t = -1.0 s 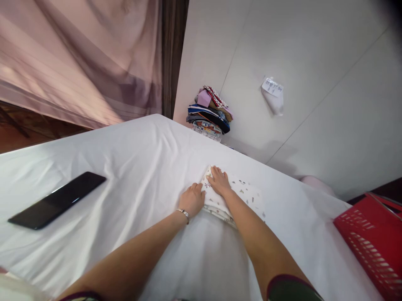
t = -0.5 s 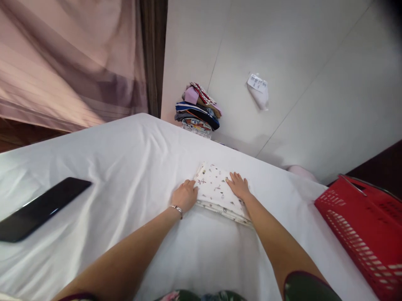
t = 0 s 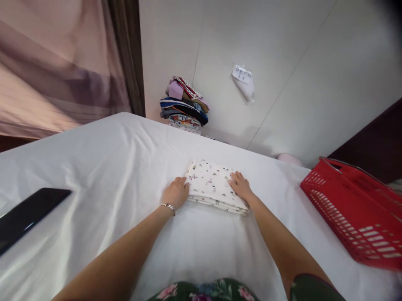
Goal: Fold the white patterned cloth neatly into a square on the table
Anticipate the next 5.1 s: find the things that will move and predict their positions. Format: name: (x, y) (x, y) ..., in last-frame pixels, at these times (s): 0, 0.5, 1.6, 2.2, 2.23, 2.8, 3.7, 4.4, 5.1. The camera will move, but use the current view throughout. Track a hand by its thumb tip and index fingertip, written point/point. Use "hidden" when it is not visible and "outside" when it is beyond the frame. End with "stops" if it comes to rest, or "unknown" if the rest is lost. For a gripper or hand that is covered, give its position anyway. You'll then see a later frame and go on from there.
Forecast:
left hand: (187, 183)/(187, 183) (196, 185)/(193, 175) (204, 199)/(204, 197) (202, 197)/(202, 198) (202, 195)/(201, 198) (191, 184)/(185, 175) (187, 186)/(185, 177) (174, 187)/(176, 188) (181, 195)/(180, 195)
right hand: (231, 181)/(233, 174) (238, 204)/(236, 197) (233, 208)/(229, 204) (221, 206)/(221, 192) (223, 203)/(223, 191) (240, 185)/(241, 186) unknown

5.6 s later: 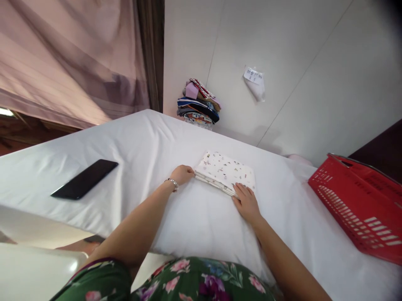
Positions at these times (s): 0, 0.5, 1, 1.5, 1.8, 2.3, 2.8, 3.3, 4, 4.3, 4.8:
left hand: (193, 175)/(193, 177) (194, 175)/(195, 176) (190, 171)/(195, 167) (197, 177)/(207, 176) (197, 176)/(206, 176) (205, 177)/(207, 175) (208, 177)/(211, 175) (208, 175)/(210, 176) (207, 176)/(209, 177) (213, 182)/(219, 177) (213, 183)/(218, 182)
right hand: (235, 197)/(233, 186) (235, 197)/(233, 186) (235, 197)/(234, 187) (239, 192)/(238, 183) (241, 195)/(241, 185) (227, 186)/(225, 183) (228, 184)/(226, 183) (227, 185)/(225, 185) (226, 186)/(225, 185) (226, 186)/(224, 186) (235, 190)/(234, 188)

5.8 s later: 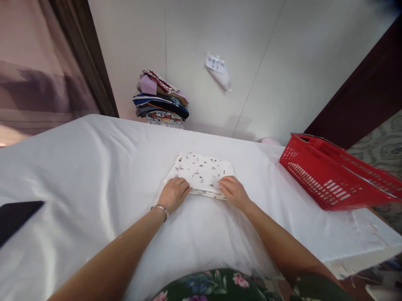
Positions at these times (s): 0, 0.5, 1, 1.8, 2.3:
left hand: (191, 187)/(188, 189) (192, 176)/(190, 177) (191, 161)/(183, 155) (190, 161)/(184, 156) (192, 173)/(189, 165)
right hand: (221, 188)/(217, 186) (212, 200)/(213, 185) (214, 201)/(212, 186) (219, 174)/(220, 167) (218, 187)/(218, 178)

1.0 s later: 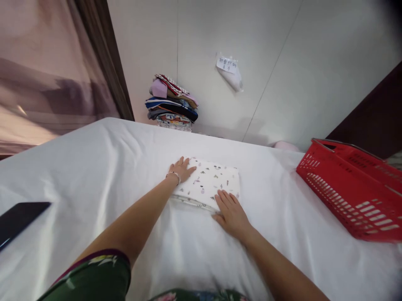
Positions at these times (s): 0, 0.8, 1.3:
left hand: (195, 167)/(188, 159) (193, 167)/(189, 160) (194, 181)/(192, 171)
right hand: (216, 214)/(214, 196) (224, 182)/(226, 173) (222, 198)/(222, 187)

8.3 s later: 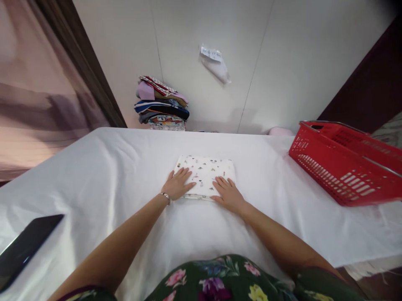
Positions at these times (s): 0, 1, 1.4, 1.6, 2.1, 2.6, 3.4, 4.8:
white patterned cloth: (203, 177) (204, 181) (204, 180) (209, 182) (211, 184) (206, 185) (204, 185) (210, 182)
left hand: (194, 184)/(192, 173) (178, 178)/(174, 180) (179, 177)/(175, 178) (185, 184)/(178, 181) (185, 188)/(176, 185) (182, 193)/(174, 186) (182, 194)/(175, 185) (182, 181)/(177, 174)
right hand: (212, 198)/(212, 184) (229, 182)/(229, 187) (231, 183)/(230, 182) (237, 184)/(236, 183) (239, 186)/(241, 178) (204, 194)/(203, 181) (189, 176)/(189, 167) (225, 207)/(220, 188)

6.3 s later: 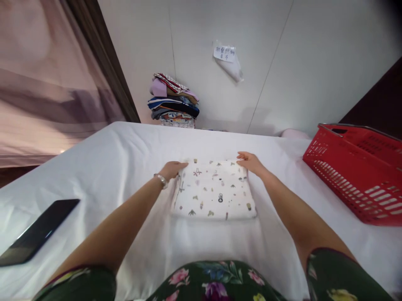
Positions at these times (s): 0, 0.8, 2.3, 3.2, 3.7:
left hand: (189, 165)/(183, 170) (197, 165)/(197, 164) (208, 184)/(201, 171) (184, 190)/(179, 190) (185, 190)/(181, 189)
right hand: (238, 162)/(237, 154) (228, 168)/(229, 168) (215, 180)/(215, 170) (190, 167)/(188, 163) (189, 164)/(189, 162)

